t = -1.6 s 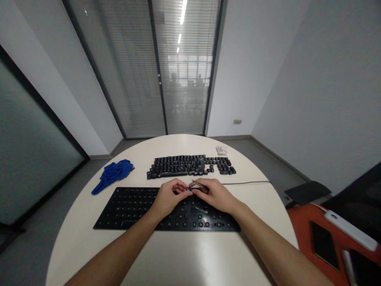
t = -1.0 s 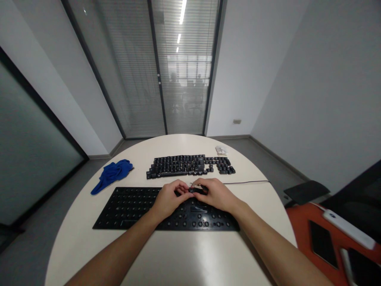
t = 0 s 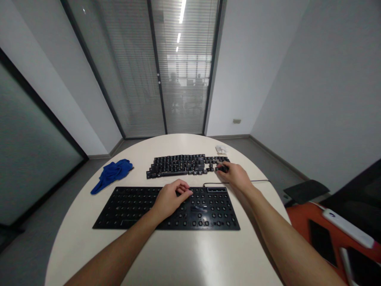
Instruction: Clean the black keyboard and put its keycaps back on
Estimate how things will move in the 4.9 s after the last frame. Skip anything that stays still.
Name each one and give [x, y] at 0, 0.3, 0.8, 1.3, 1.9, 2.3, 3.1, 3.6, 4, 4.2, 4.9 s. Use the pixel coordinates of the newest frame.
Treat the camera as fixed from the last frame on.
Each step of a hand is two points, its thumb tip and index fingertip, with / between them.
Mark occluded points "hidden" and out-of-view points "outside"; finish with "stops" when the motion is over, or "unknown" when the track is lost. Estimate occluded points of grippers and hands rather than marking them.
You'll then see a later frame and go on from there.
black keyboard base: [169, 208] [169, 208] [169, 208] [169, 208] [169, 208] [169, 207] [175, 209] [182, 207] [185, 206] [180, 206] [185, 207]
wire keycap puller with black handle: [223, 168] [222, 168] [222, 169] [222, 169] [240, 158] [245, 163] [237, 164] stops
blue cleaning cloth: [113, 174] [113, 174] [113, 174] [113, 174] [113, 174] [113, 174] [113, 174] [113, 174] [113, 174] [108, 172] [105, 170]
left hand: [191, 191]/[189, 190] [191, 191]/[189, 190] [191, 191]/[189, 192] [191, 191]/[190, 192] [191, 192]/[191, 193] [195, 202]/[194, 199] [191, 230]/[208, 206] [203, 226]/[213, 205] [145, 166]/[144, 167] [122, 171]/[121, 168] [118, 172]/[120, 175]
right hand: [219, 171]/[219, 168] [218, 172]/[218, 169] [217, 172]/[217, 169] [216, 171]/[217, 169] [234, 158]/[240, 153] [241, 164]/[242, 159] [240, 165]/[238, 158] [210, 172]/[203, 164] [189, 198]/[183, 188] [192, 196]/[184, 189] [201, 195]/[192, 188]

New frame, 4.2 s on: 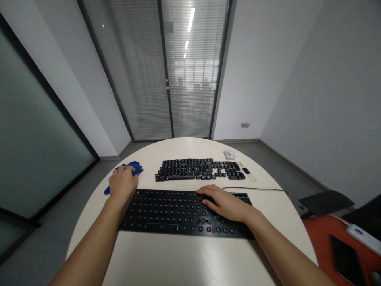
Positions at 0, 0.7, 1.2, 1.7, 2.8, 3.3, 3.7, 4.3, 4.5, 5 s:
black keyboard base: [192, 211] [196, 212] [205, 211] [212, 212] [233, 212] stops
blue cleaning cloth: [123, 174] [120, 172] [115, 175] [122, 175] stops
cream toothbrush: hidden [135, 174] [140, 177] [198, 194] [201, 190] [195, 192] [193, 193] [190, 198] [194, 193] [193, 191]
left hand: [135, 173]/[134, 170] [131, 174]/[132, 177] [138, 175]/[138, 174] [200, 191]/[199, 190] [173, 191]/[173, 192] [174, 193]/[174, 192] [173, 192]/[176, 193] [173, 191]/[176, 193] stops
right hand: [203, 202]/[195, 194] [212, 201]/[203, 193] [221, 201]/[211, 194] [200, 198]/[192, 190] [209, 193]/[198, 188] [203, 196]/[191, 192] [198, 197]/[188, 193] [198, 200]/[188, 197] [199, 197]/[191, 193] [201, 193]/[194, 191]

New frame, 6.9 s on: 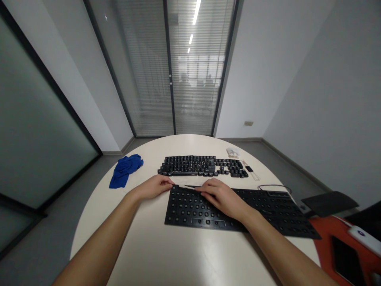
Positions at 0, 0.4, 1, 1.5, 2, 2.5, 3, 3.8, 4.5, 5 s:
cream toothbrush: [197, 189] [190, 198] [190, 189] [190, 190] [191, 190] [191, 194] [192, 193] [194, 194] [191, 198] [190, 199]
right hand: [203, 194]/[194, 191] [196, 204]/[187, 201] [195, 195]/[186, 189] [194, 195]/[186, 190] [195, 196]/[186, 191] [197, 198]/[187, 195] [198, 198]/[188, 193] [201, 199]/[191, 195] [198, 202]/[188, 199] [198, 203]/[189, 201]

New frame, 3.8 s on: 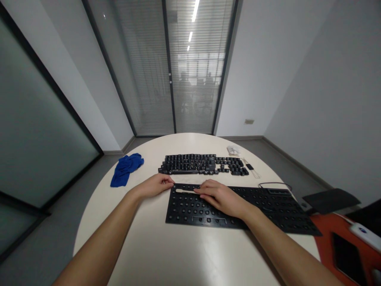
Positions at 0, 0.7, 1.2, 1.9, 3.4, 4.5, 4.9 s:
cream toothbrush: [195, 192] [191, 195] [191, 197] [191, 199] [190, 205] [188, 209] [188, 209]
right hand: [201, 197]/[191, 193] [199, 200]/[189, 196] [199, 201]/[189, 199] [199, 203]/[190, 202] [199, 207]/[189, 206] [198, 212]/[188, 211] [198, 211]/[189, 211]

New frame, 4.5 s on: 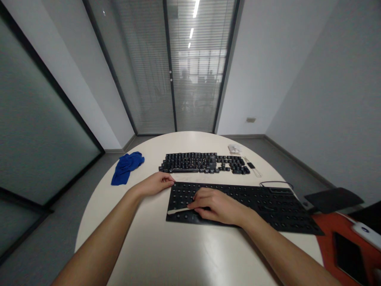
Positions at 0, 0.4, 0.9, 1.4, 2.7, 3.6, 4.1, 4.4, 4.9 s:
cream toothbrush: [187, 209] [187, 209] [193, 209] [193, 208] [197, 201] [197, 195] [198, 190] [199, 191] [200, 187]
right hand: [197, 212]/[187, 211] [197, 211]/[188, 211] [203, 209]/[193, 211] [203, 209]/[193, 210] [206, 202]/[196, 202] [203, 198]/[195, 197] [205, 194]/[196, 191] [205, 195]/[196, 191] [206, 190]/[197, 187]

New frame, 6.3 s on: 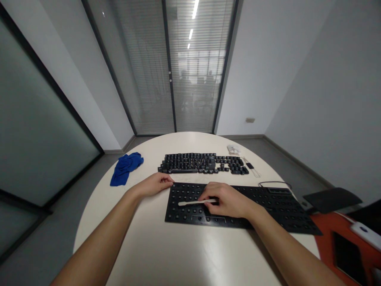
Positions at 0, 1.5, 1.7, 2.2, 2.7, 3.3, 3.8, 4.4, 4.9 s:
cream toothbrush: [198, 202] [200, 204] [197, 210] [202, 190] [204, 184] [197, 210] [199, 197] [203, 188] [205, 183]
right hand: [209, 204]/[200, 205] [212, 205]/[203, 206] [210, 211]/[199, 214] [210, 191]/[204, 190] [210, 187]/[205, 185] [208, 207]/[198, 210] [207, 196]/[201, 196] [210, 189]/[205, 187] [211, 186]/[207, 185]

